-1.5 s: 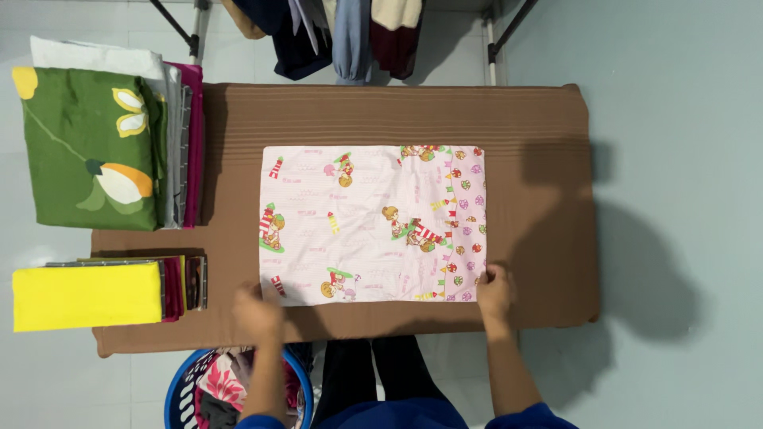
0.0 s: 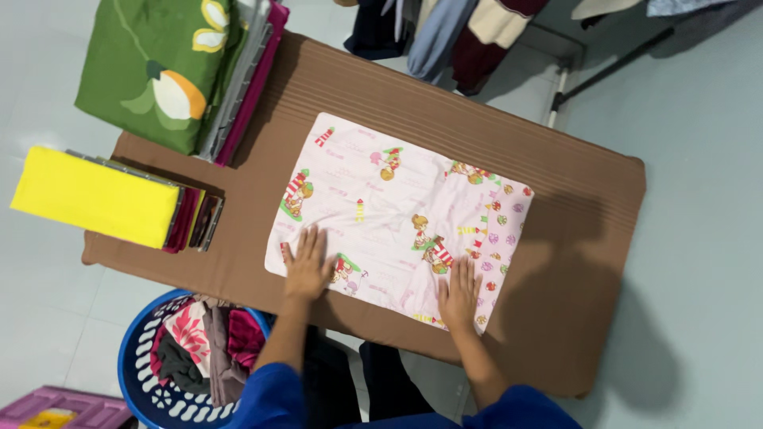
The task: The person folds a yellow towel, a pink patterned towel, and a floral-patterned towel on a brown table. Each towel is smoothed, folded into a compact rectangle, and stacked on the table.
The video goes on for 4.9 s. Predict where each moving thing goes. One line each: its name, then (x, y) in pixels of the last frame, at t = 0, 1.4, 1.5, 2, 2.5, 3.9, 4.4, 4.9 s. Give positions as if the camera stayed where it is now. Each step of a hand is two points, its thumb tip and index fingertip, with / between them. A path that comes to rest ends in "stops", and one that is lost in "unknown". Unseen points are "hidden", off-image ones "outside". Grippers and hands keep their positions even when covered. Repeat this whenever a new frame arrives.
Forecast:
light pink cartoon-print towel: (399, 223) (414, 200) (418, 192) (418, 186) (415, 182) (415, 182) (415, 182) (410, 187)
left hand: (338, 262)/(326, 232) (299, 170)/(291, 176) (307, 141)/(299, 148) (321, 118)/(313, 125) (362, 154)/(358, 141) (341, 179)/(348, 158) (323, 198)/(332, 164) (310, 190)/(323, 179)
right hand: (440, 280)/(454, 259) (529, 240)/(523, 242) (537, 216)/(529, 219) (531, 194)/(528, 201) (500, 182)/(517, 172) (494, 209)/(519, 196) (467, 244)/(476, 215) (485, 248)/(475, 225)

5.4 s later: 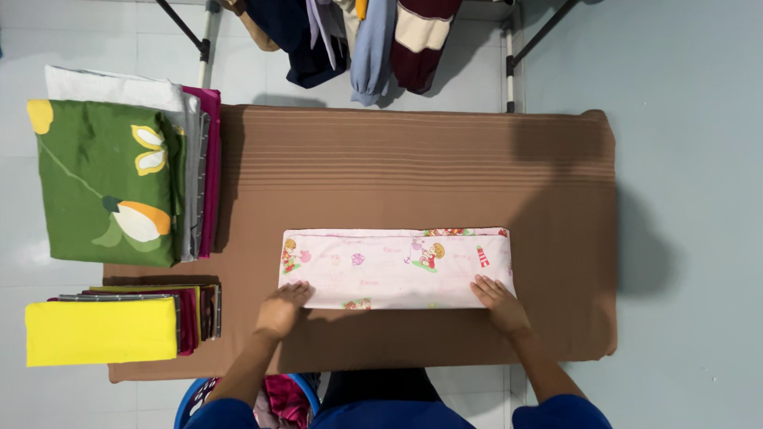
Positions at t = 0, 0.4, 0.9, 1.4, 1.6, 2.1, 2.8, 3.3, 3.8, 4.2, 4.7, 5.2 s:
light pink cartoon-print towel: (396, 269) (401, 256) (401, 248) (403, 248) (399, 249) (394, 255) (394, 255) (394, 255) (393, 250) (395, 243) (389, 245) (389, 245)
left hand: (302, 302)/(310, 288) (300, 261)/(298, 257) (288, 233)/(286, 234) (291, 230)/(283, 233) (288, 232)/(273, 231) (380, 261)/(382, 238) (331, 250)/(320, 222) (294, 278)/(297, 256) (278, 256)/(283, 247) (277, 227)/(263, 214) (375, 244)/(381, 227) (353, 245)/(349, 222)
right hand: (491, 297)/(471, 281) (491, 268)/(484, 258) (507, 237)/(508, 234) (513, 227)/(520, 238) (525, 228)/(531, 237) (387, 253)/(396, 230) (467, 248)/(483, 225) (487, 286)/(492, 259) (512, 255)/(502, 248) (511, 237)/(523, 218) (381, 236)/(385, 213) (425, 241)/(440, 218)

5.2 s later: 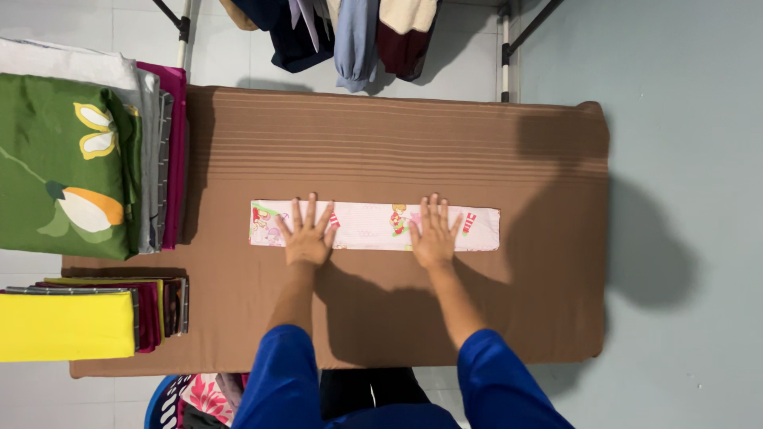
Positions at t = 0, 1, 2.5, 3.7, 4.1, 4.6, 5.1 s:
light pink cartoon-print towel: (374, 226) (378, 223) (347, 234) (346, 227) (347, 226) (354, 233) (333, 235)
left hand: (337, 226)/(332, 202) (350, 219)/(340, 196) (343, 224)/(349, 221) (347, 223)/(333, 208) (380, 253)/(366, 225) (387, 265)/(380, 235) (349, 244)/(353, 236)
right hand: (411, 221)/(427, 197) (490, 214)/(510, 212) (391, 208)/(392, 197) (364, 229)/(382, 205) (405, 227)/(425, 210) (401, 243)/(426, 221) (362, 239)/(367, 219)

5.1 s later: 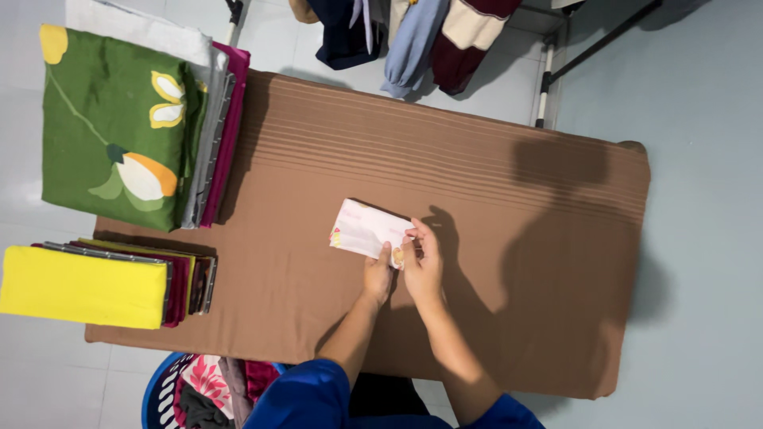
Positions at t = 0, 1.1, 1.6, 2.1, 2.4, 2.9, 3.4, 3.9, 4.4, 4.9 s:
light pink cartoon-print towel: (373, 232) (378, 236) (378, 236) (373, 235) (377, 245) (338, 318) (150, 308) (142, 296) (133, 291) (133, 291)
left hand: (386, 244)/(389, 237) (377, 238)/(375, 215) (364, 227)/(366, 202) (341, 272)/(318, 247) (350, 299)/(324, 281) (304, 304)/(316, 292) (97, 330)/(96, 313) (92, 309)/(92, 301) (85, 297)/(51, 291) (117, 278)/(98, 262)
right hand: (406, 240)/(413, 222) (379, 247)/(390, 221) (377, 247)/(389, 221) (382, 245)/(396, 217) (380, 251)/(393, 232) (337, 326)/(332, 307) (189, 302)/(185, 292) (170, 284)/(157, 261) (137, 306)/(113, 286) (151, 312)/(123, 289)

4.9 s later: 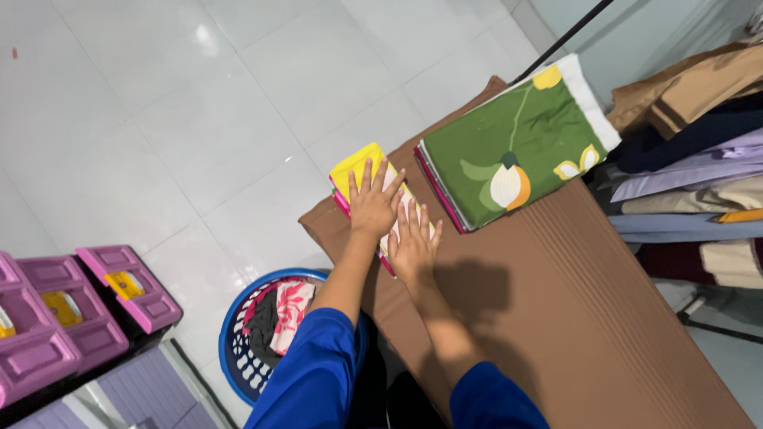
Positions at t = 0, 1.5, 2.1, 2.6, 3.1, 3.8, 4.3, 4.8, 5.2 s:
pink and white floral towel: (292, 312) (292, 312) (292, 312) (292, 312) (292, 312) (260, 325) (240, 353) outside (247, 385)
left hand: (401, 192)/(404, 170) (429, 381)/(426, 349) (335, 402)/(320, 384) (264, 401)/(257, 400) (269, 389)/(269, 392) (286, 387)/(285, 384) (227, 390)/(251, 377) (200, 398)/(209, 380) outside/(261, 423)
right hand: (392, 233)/(401, 203) (449, 347)/(454, 321) (358, 360)/(356, 336) (288, 401)/(280, 383) (298, 385)/(291, 370) (261, 348)/(252, 333) (233, 385)/(236, 390) outside outside

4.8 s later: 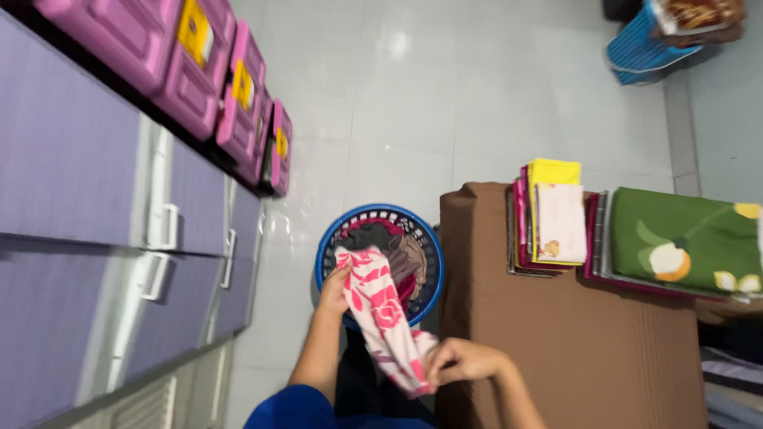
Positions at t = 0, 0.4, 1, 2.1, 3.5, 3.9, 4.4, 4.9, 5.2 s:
pink and white floral towel: (381, 316) (422, 261) (515, 363) outside outside outside outside outside outside
left hand: (351, 258)/(360, 252) (438, 303)/(447, 290) (530, 357)/(525, 315) outside (703, 395)/(710, 388) outside (588, 381)/(604, 367) outside outside
right hand: (437, 383)/(434, 387) (495, 352)/(501, 311) outside/(589, 401) outside outside outside outside outside outside

